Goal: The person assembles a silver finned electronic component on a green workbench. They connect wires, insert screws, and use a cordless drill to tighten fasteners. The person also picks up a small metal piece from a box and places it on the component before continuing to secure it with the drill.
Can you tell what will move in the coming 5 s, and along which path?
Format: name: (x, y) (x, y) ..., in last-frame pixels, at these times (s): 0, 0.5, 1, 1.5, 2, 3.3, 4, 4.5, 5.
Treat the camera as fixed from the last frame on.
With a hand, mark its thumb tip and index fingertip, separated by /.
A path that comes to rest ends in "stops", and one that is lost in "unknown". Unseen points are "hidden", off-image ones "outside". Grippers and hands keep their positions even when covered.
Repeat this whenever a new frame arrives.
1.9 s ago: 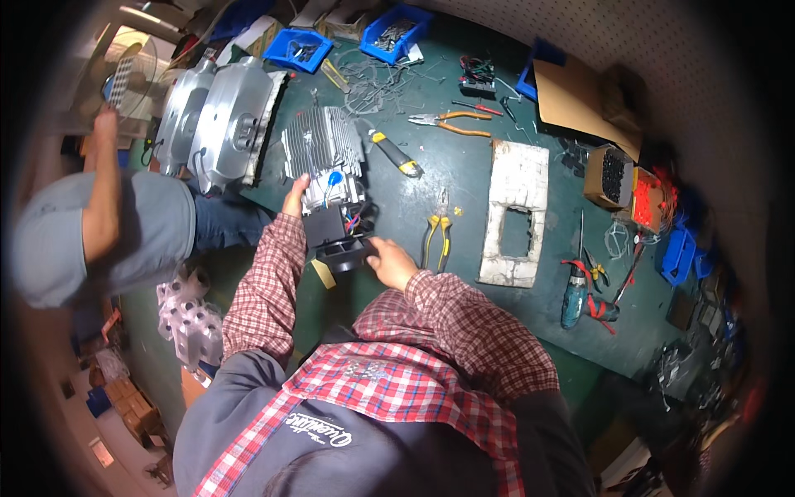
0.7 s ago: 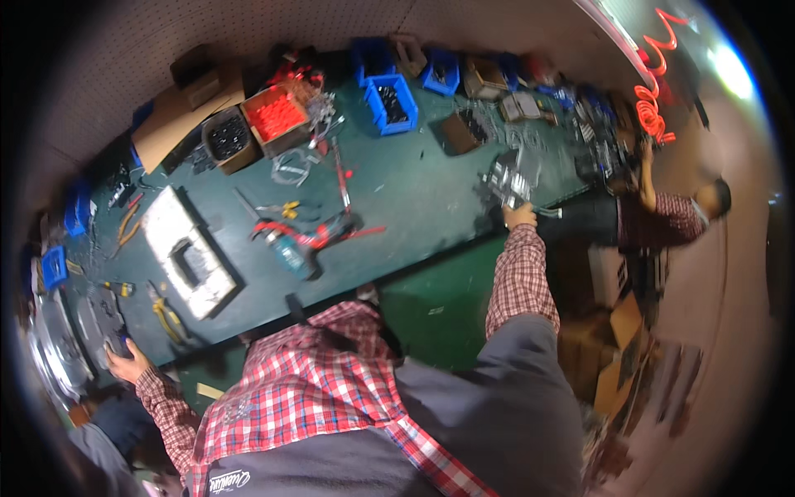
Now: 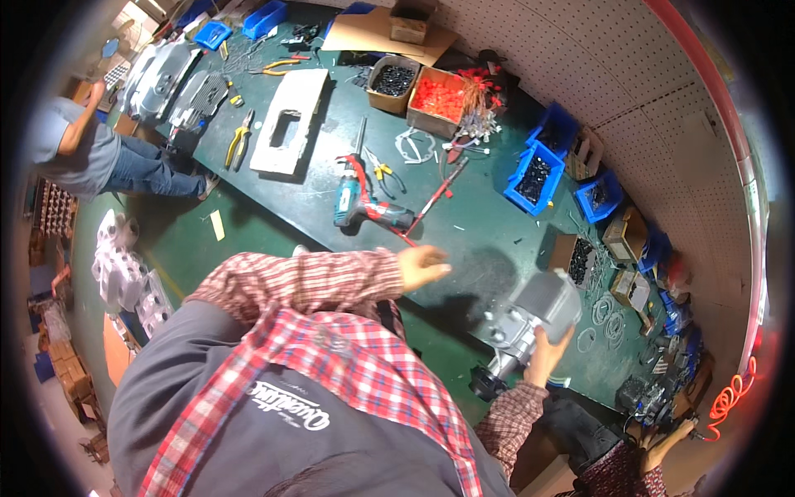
silver finned heater unit with black fan and blue wire: (529, 326) (272, 91) (266, 92) (274, 98) (279, 101) (279, 101) (279, 101) (289, 117) (286, 109)
L-shaped metal hex key: hidden hidden hidden hidden hidden hidden (275, 98) (311, 66) (309, 65)
left hand: (449, 268)/(448, 257) (300, 102)/(339, 111) (291, 102)/(314, 111) (288, 110)/(304, 114) (269, 104)/(270, 109) (247, 26)/(247, 27) (283, 89)/(279, 97) (308, 84)/(315, 58) (308, 85)/(315, 59)
right hand: (539, 328)/(570, 321) (293, 129)/(319, 80) (313, 106)/(300, 115) (313, 109)/(322, 111) (330, 126)/(342, 127) (289, 146)/(294, 143) (277, 105)/(280, 103) (307, 80)/(309, 81) (311, 72)/(311, 78)

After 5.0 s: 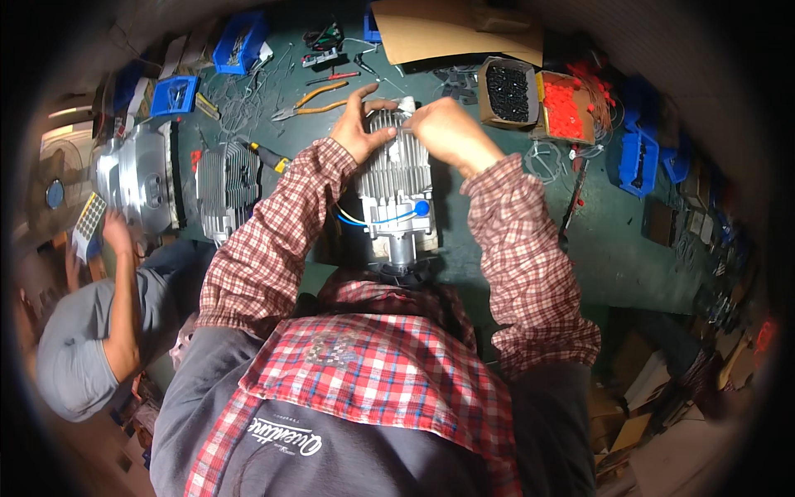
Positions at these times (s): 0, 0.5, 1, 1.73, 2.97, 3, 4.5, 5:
silver finned heater unit with black fan and blue wire: (396, 186) (398, 192) (413, 184) (409, 189) (396, 189) stops
L-shaped metal hex key: (397, 113) hidden hidden hidden (204, 74) (208, 71) (161, 53) (262, 89)
left hand: (394, 133)/(374, 87) (400, 135)/(382, 87) (410, 130)/(397, 81) (412, 137)/(394, 83) (207, 75)/(232, 72) (202, 72)/(223, 70) (169, 57)/(184, 49) (280, 107)/(282, 99)
right hand: (411, 127)/(408, 131) (428, 134)/(429, 136) (425, 104)/(419, 110) (433, 103)/(418, 113) unknown

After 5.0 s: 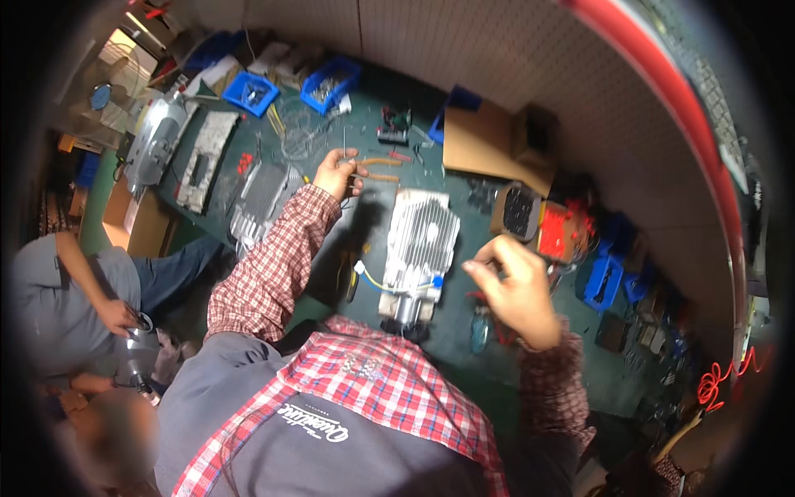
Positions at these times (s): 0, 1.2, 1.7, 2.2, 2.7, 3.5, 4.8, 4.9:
L-shaped metal hex key: (344, 140) (428, 260) (409, 323) (364, 276) (305, 136) hidden hidden hidden
left hand: (353, 161)/(354, 155) (417, 238)/(413, 228) (398, 300)/(397, 295) (367, 288)/(391, 294) (309, 130)/(318, 129) (300, 102)/(299, 94) (377, 183)/(353, 181) (399, 214)/(380, 207)
right hand: (473, 264)/(484, 261) (449, 300)/(444, 290) (430, 357)/(417, 360) (362, 328)/(360, 324) (420, 341)/(427, 324) (448, 380)/(448, 372) (450, 324)/(457, 313) (439, 308)/(448, 296)

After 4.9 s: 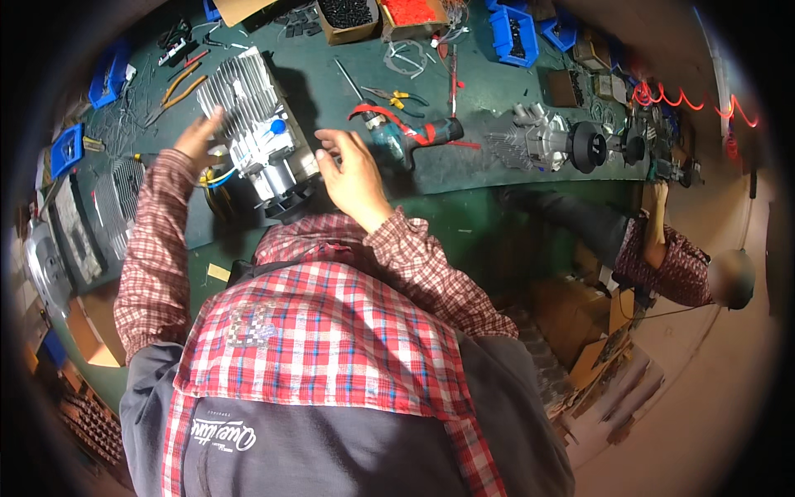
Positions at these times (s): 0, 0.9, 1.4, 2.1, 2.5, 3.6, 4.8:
silver finned heater unit with black fan and blue wire: (255, 127) (238, 136) (233, 127) (445, 127) (507, 214) (535, 234) (515, 122)
silver finned heater unit with black fan and blue wire: (540, 140) (540, 140) (540, 140) (540, 140) (540, 140) (522, 137) (248, 164)
left hand: (220, 100)/(215, 111) (212, 121)/(230, 123) (212, 125)/(207, 121) (308, 118)/(309, 105) (423, 130)/(416, 137) (481, 130)/(500, 143) (195, 259)/(206, 253)
right hand: (319, 155)/(323, 136) (242, 123)/(272, 96) (249, 114)/(255, 94) (440, 140)/(493, 106) (508, 242)/(537, 212) (531, 252)/(560, 233) (360, 115)/(301, 111)

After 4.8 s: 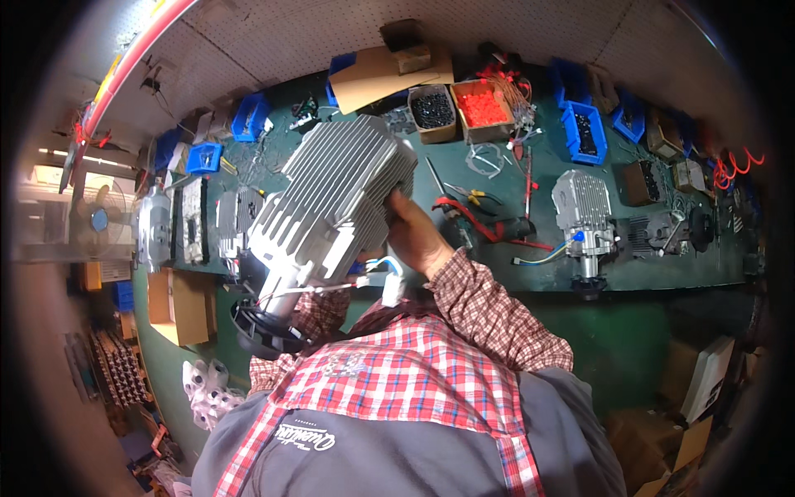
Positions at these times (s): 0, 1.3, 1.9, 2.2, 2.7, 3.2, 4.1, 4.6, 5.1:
silver finned heater unit with black fan and blue wire: (329, 217) (333, 188) (336, 185) (327, 185) (328, 192) (345, 202) stops
left hand: (281, 287)/(293, 289) (332, 207)/(328, 173) (348, 218)/(291, 170) (345, 220)/(280, 172) (314, 176)/(309, 163) (335, 187)/(332, 176) (347, 225)/(321, 192) (328, 249)/(328, 243) (317, 214)/(306, 196)
right hand: (399, 190)/(366, 186) (329, 182)/(370, 122) (339, 176)/(367, 134) (342, 173)/(358, 141) (336, 149)/(338, 142) (359, 180)/(367, 167) (367, 277)/(356, 265) (380, 218)/(380, 218) (348, 278)/(330, 267)

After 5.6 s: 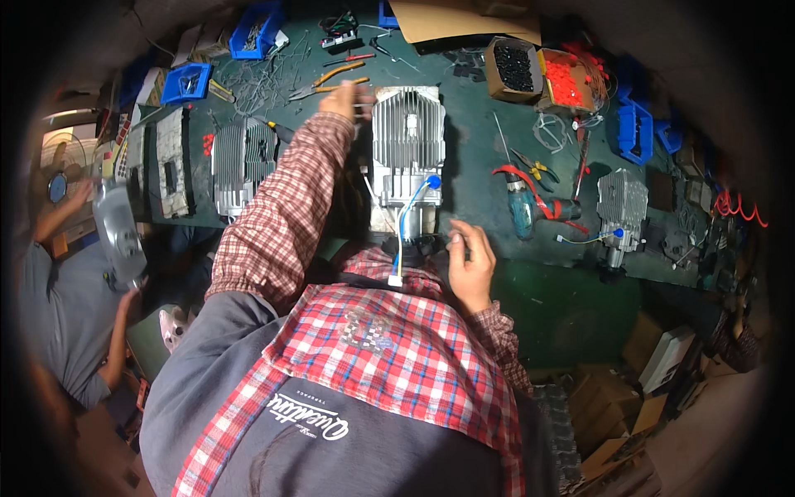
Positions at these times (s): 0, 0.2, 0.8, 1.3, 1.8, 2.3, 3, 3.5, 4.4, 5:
left hand: (357, 81)/(358, 81) (389, 120)/(383, 92) (389, 105)/(375, 69) (405, 132)/(395, 84) (411, 132)/(404, 93) (421, 121)/(415, 88) (306, 103)/(302, 102) (306, 77)/(293, 82) (409, 270)/(433, 255) (424, 355)/(446, 343)
right hand: (458, 236)/(454, 222) (474, 229)/(472, 217) (471, 205)/(468, 193) (460, 195)/(455, 188) (463, 186)/(457, 180) (408, 235)/(421, 230) (478, 225)/(477, 218) (466, 253)/(467, 244) (433, 403)/(432, 402) (473, 418)/(472, 418)

